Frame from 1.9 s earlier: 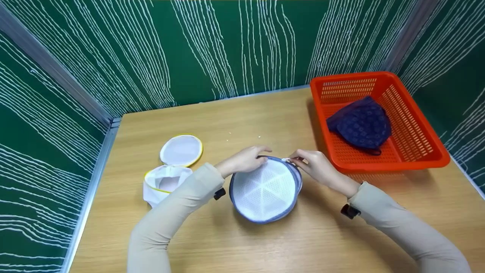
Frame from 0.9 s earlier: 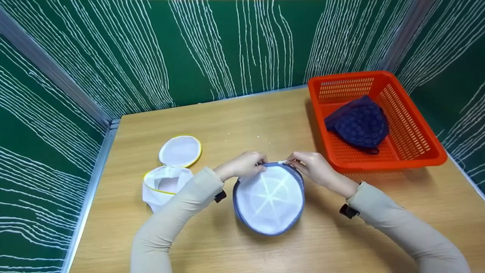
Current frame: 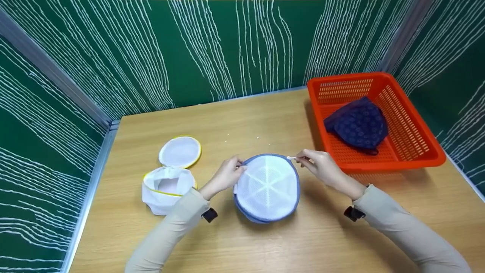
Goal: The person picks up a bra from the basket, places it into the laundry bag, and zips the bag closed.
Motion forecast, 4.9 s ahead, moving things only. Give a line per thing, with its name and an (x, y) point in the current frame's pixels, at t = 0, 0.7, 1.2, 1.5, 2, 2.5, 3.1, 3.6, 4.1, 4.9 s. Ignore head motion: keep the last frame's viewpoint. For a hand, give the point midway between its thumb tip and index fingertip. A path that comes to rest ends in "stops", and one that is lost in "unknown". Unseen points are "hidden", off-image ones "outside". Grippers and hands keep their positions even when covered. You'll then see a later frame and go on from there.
white mesh laundry bag with blue trim: (267, 188) (267, 188) (266, 188) (267, 188) (268, 190) (274, 196) (271, 183) stops
left hand: (256, 164) (253, 168) (262, 153) (277, 151) (282, 158) (278, 166) (262, 157) (253, 165) (254, 163) (276, 147)

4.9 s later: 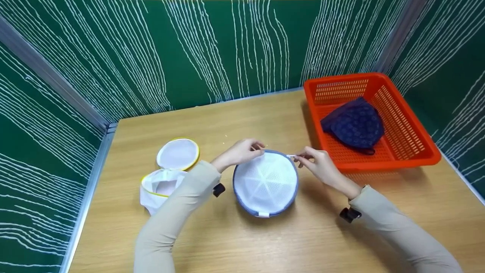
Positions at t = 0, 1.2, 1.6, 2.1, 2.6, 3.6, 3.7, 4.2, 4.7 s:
white mesh laundry bag with blue trim: (265, 184) (267, 191) (261, 180) (261, 175) (259, 172) (258, 169) stops
left hand: (274, 148) (275, 160) (256, 155) (248, 156) (243, 158) (239, 159) (239, 161) (239, 173) (240, 169)
right hand: (305, 157) (302, 159) (306, 158) (307, 160) (308, 164) (302, 162) (301, 163) (300, 169) (298, 166)

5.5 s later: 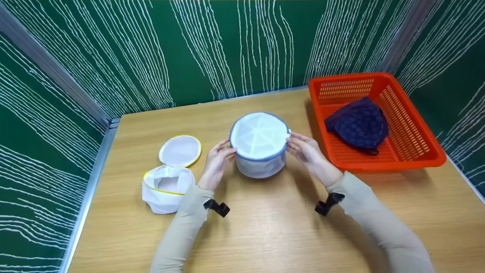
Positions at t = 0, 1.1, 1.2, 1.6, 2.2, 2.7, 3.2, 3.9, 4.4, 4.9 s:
white mesh laundry bag with blue trim: (260, 143) (257, 113) stops
left hand: (242, 142) (244, 117) (244, 117) (244, 115) (243, 116) (234, 120) (223, 127) (192, 149) (171, 158) (154, 165)
right hand: (298, 135) (293, 108) (293, 108) (291, 107) (293, 108) (300, 108) (287, 110) (249, 139) (227, 163) (214, 181)

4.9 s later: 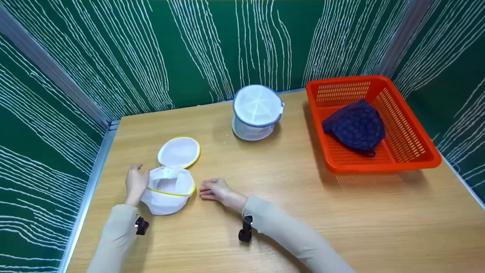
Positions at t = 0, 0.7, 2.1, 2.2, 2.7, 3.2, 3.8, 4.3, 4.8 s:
white mesh laundry bag with yellow trim: (169, 185) (170, 187) (204, 174) (207, 175) (222, 176) (242, 176) (265, 177) (273, 180) (274, 182)
left hand: (153, 166) (158, 175) (188, 164) (191, 163) (206, 164) (226, 166) (247, 164) (256, 168) (256, 170)
right hand: (212, 182) (204, 188) (237, 161) (240, 160) (257, 158) (278, 159) (304, 163) (314, 168) (313, 168)

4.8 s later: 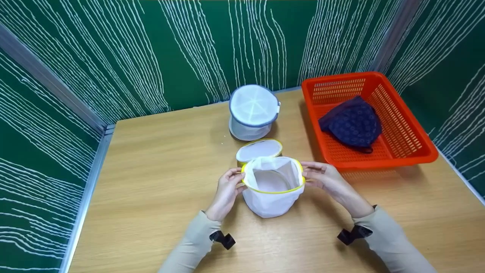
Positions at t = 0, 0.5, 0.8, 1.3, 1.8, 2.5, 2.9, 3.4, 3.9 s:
right hand: (311, 167) (317, 161) (324, 152) (343, 121) (362, 103) (371, 101) (369, 107) (368, 107) (372, 96)

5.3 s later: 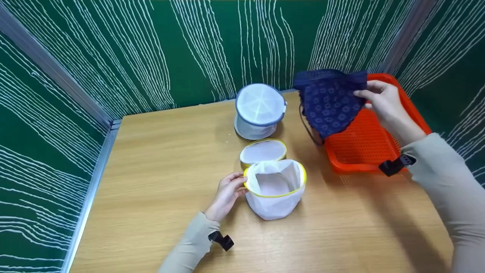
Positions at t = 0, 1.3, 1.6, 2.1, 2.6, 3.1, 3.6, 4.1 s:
white mesh laundry bag with yellow trim: (274, 185) (274, 190) (274, 194) (273, 193) (275, 194) (277, 197) stops
navy lace bra: (330, 102) (283, 146) (281, 155) (282, 171) (282, 173) (283, 182) (281, 183) (277, 184)
right hand: (363, 88) (320, 141) (318, 152) (317, 163) (315, 168) (309, 174) (300, 171) (309, 177)

